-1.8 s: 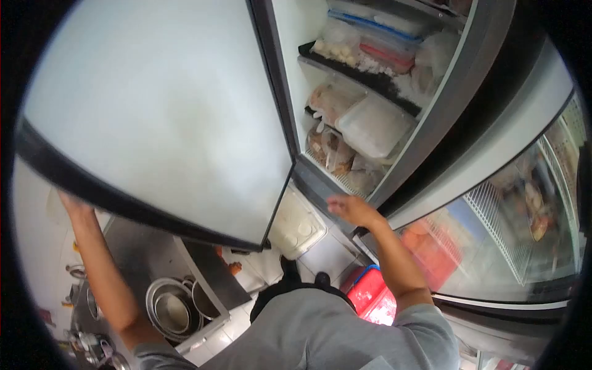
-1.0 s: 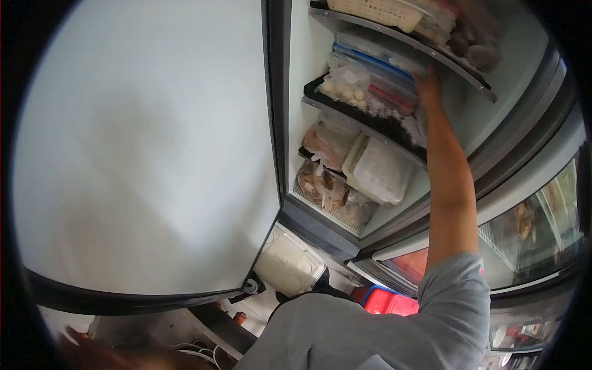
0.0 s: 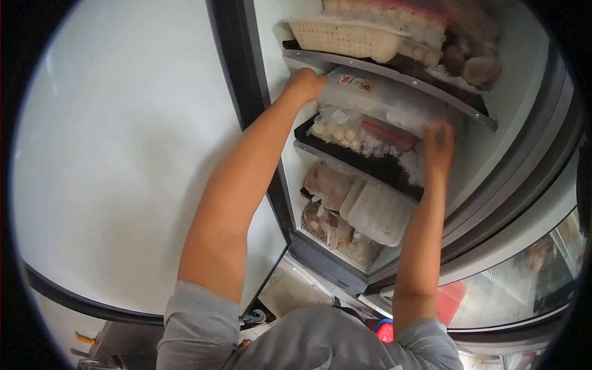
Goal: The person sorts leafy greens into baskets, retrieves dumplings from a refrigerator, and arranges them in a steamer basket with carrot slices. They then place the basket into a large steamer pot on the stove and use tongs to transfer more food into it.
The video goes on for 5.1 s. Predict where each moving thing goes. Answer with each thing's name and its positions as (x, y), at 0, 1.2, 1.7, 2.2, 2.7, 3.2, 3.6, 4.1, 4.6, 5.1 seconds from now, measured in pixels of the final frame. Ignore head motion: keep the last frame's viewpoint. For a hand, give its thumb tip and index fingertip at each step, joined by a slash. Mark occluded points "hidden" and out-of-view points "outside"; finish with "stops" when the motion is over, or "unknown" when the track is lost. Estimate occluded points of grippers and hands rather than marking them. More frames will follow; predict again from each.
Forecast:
clear plastic dumpling container: (377, 102) (382, 104) (390, 106) (381, 105) (379, 117) (379, 117) (375, 111) (367, 106) (377, 107) (377, 107)
clump of frozen white dumplings: hidden hidden hidden (352, 87) (354, 98) (353, 109) (340, 85) (301, 105) (326, 128) (329, 130)
left hand: (328, 80)/(315, 83) (327, 81)/(324, 72) (338, 111)/(324, 73) (329, 109)/(319, 71) (346, 110)/(339, 96) (345, 119)/(344, 98) (350, 83)/(344, 71) (280, 91)/(309, 93) (320, 101)/(330, 112) (322, 104)/(338, 114)
right hand: (422, 126)/(433, 121) (425, 116)/(437, 115) (373, 110)/(375, 96) (379, 93)/(383, 85) (364, 114)/(368, 106) (361, 115)/(366, 107) (365, 130)/(372, 102) (364, 125)/(371, 100) (350, 98)/(355, 89) (346, 107)/(346, 98)

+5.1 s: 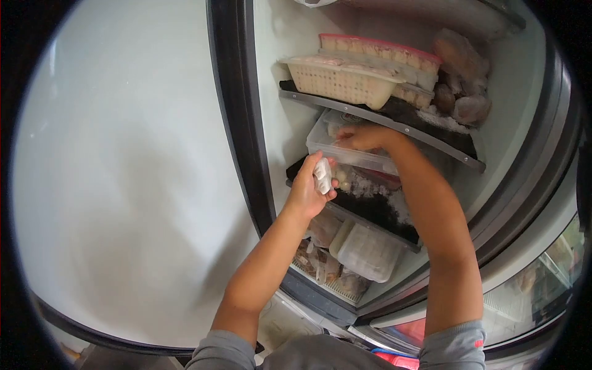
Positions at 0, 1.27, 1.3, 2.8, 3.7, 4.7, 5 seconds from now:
clear container lid with sticker: (365, 122) (365, 122) (365, 122) (365, 122) (365, 122) (385, 133) (384, 134)
clump of frozen white dumplings: (322, 176) (348, 272) (348, 274) hidden (325, 175) hidden hidden
left hand: (316, 150)/(331, 159) (352, 252)/(358, 256) (354, 254)/(360, 257) (346, 240)/(345, 245) (330, 172)/(328, 159) (363, 133)/(360, 118) (360, 131)/(360, 120)
right hand: (339, 152)/(339, 141) (364, 244)/(370, 236) (363, 245)/(370, 237) (355, 240)/(350, 246) (367, 221)/(361, 219) (391, 214)/(386, 209) (409, 180)/(401, 176)

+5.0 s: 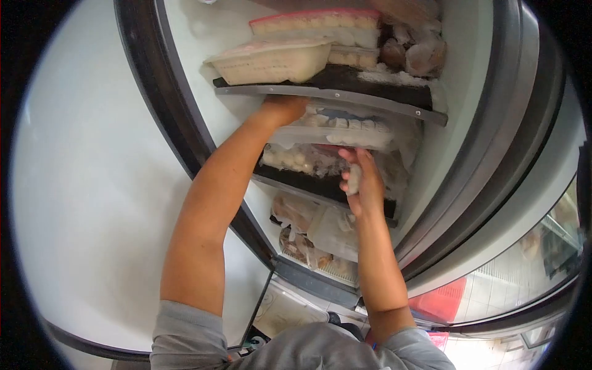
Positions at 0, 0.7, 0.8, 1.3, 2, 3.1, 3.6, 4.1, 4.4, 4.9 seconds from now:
white freezer door: (102, 203) (102, 203) (102, 203) (102, 203) (102, 203) (102, 203) (188, 284) (259, 343) hidden hidden
clear plastic dumpling container: (331, 129) (332, 130) (331, 130) (335, 121) (334, 106) (331, 105) (351, 121) hidden hidden hidden
left hand: (305, 108)/(305, 97) (284, 119)/(284, 110) (282, 121)/(279, 114) (290, 123)/(289, 108) (323, 114)/(320, 92) (332, 110)/(326, 95) (172, 272)/(150, 252) (258, 336)/(242, 319) outside unknown
right hand: (362, 150)/(356, 148) (349, 139)/(346, 138) (348, 138)/(344, 138) (349, 130)/(344, 132) (355, 238)/(357, 231) (334, 230)/(342, 218) (379, 347)/(383, 342) outside outside unknown

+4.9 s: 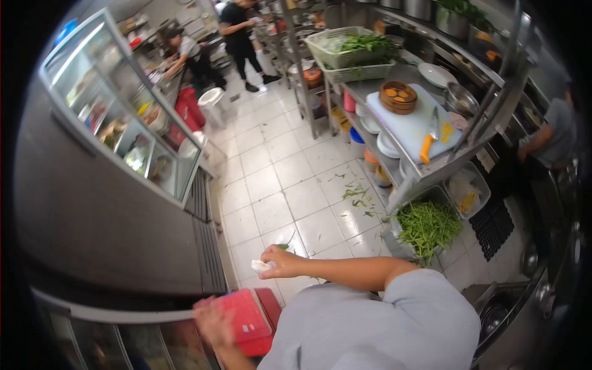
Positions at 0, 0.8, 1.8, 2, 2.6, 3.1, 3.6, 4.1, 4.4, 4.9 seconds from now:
white dumpling: hidden (317, 128) (410, 89) (403, 91) stops
white dumpling: hidden (313, 152) (367, 102) (371, 96) (386, 90) (393, 97) (406, 97) (399, 99) stops
white dumpling: hidden (299, 137) (360, 87) (364, 81) (379, 77) (382, 80) (379, 79) (381, 82) (390, 81) (395, 91)
left hand: (199, 312)/(207, 300) (293, 122)/(314, 125) (357, 78)/(371, 82) (362, 73)/(374, 78) (377, 69)/(386, 74) (381, 71)/(390, 77) (379, 74)/(384, 76) (381, 73)/(385, 77) (389, 77)/(393, 77) (389, 86)/(397, 85)
right hand: (263, 278)/(264, 266) (313, 124)/(316, 116) (408, 85)/(413, 81) (403, 88)/(406, 82) (384, 79)/(389, 74) (390, 87)/(396, 87) (401, 87)/(406, 88) (401, 87)/(408, 88) (400, 90)/(406, 89) (399, 96)/(403, 91)

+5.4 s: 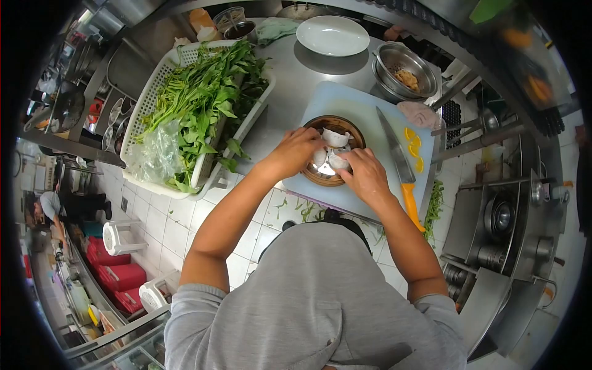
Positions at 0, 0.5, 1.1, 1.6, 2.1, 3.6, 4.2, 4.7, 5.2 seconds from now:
white dumpling: (335, 138) (335, 138) (335, 138) (415, 184) (503, 222) (512, 98) (511, 66) (517, 72) (525, 76)
white dumpling: (338, 160) (339, 163) (339, 163) (412, 218) (496, 239) (514, 107) (514, 73) (517, 74) (523, 77)
white dumpling: (319, 155) (315, 151) (315, 151) (396, 204) (501, 224) (511, 96) (510, 64) (515, 65) (522, 68)
bamboo steamer basket: (331, 150) (331, 150) (330, 155) (425, 216) (510, 235) (519, 99) (517, 67) (519, 68) (525, 72)
metal tongs: hidden hidden hidden hidden hidden hidden (513, 99) (526, 98) (548, 88)
left hand: (309, 153)/(324, 143) (295, 146)/(296, 133) (308, 156)/(305, 145) (389, 205)/(389, 194) (503, 223)/(500, 211) (511, 94)/(507, 90) (510, 62)/(506, 59) (514, 62)/(511, 60) (522, 65)/(520, 65)
right hand: (342, 169)/(344, 154) (348, 175)/(352, 159) (355, 264)/(357, 250) (450, 315)/(454, 309) (499, 273)/(501, 265) (526, 124)/(522, 124) (517, 110)/(514, 109) (531, 104)/(528, 105) (550, 88)/(545, 91)

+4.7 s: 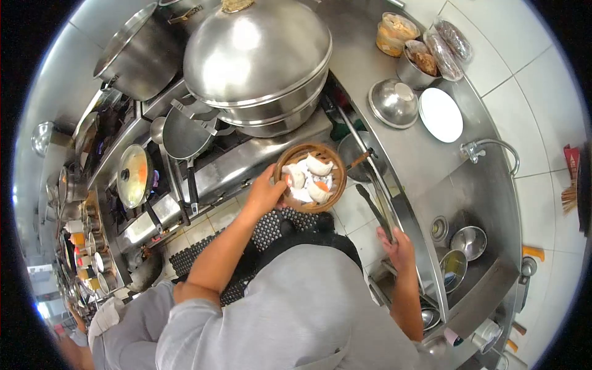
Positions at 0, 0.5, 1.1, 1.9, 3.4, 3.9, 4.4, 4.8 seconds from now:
white dumpling: (318, 166) (348, 140) (371, 129) (378, 108) hidden (227, 31) hidden hidden
white dumpling: (317, 191) (342, 164) (351, 152) (357, 129) hidden (216, 46) hidden hidden
white dumpling: (295, 175) (321, 145) (341, 122) (345, 83) hidden (201, 29) hidden hidden
bamboo steamer basket: (310, 177) (338, 152) (357, 137) (341, 96) hidden (195, 37) (198, 51) (209, 47)
metal tongs: (379, 203) (452, 196) (461, 166) (455, 134) hidden (239, 16) (226, 32) (372, 30)
domed steel steamer lid: (257, 51) (257, 51) (257, 51) (257, 51) hidden (122, 42) (124, 50) (159, 23)
left hand: (283, 178)/(279, 162) (312, 145)/(313, 135) (324, 115)/(333, 112) (328, 54)/(336, 50) unknown
right hand: (396, 226)/(389, 223) (455, 246)/(435, 206) (480, 175)/(478, 152) (471, 144)/(483, 128) unknown

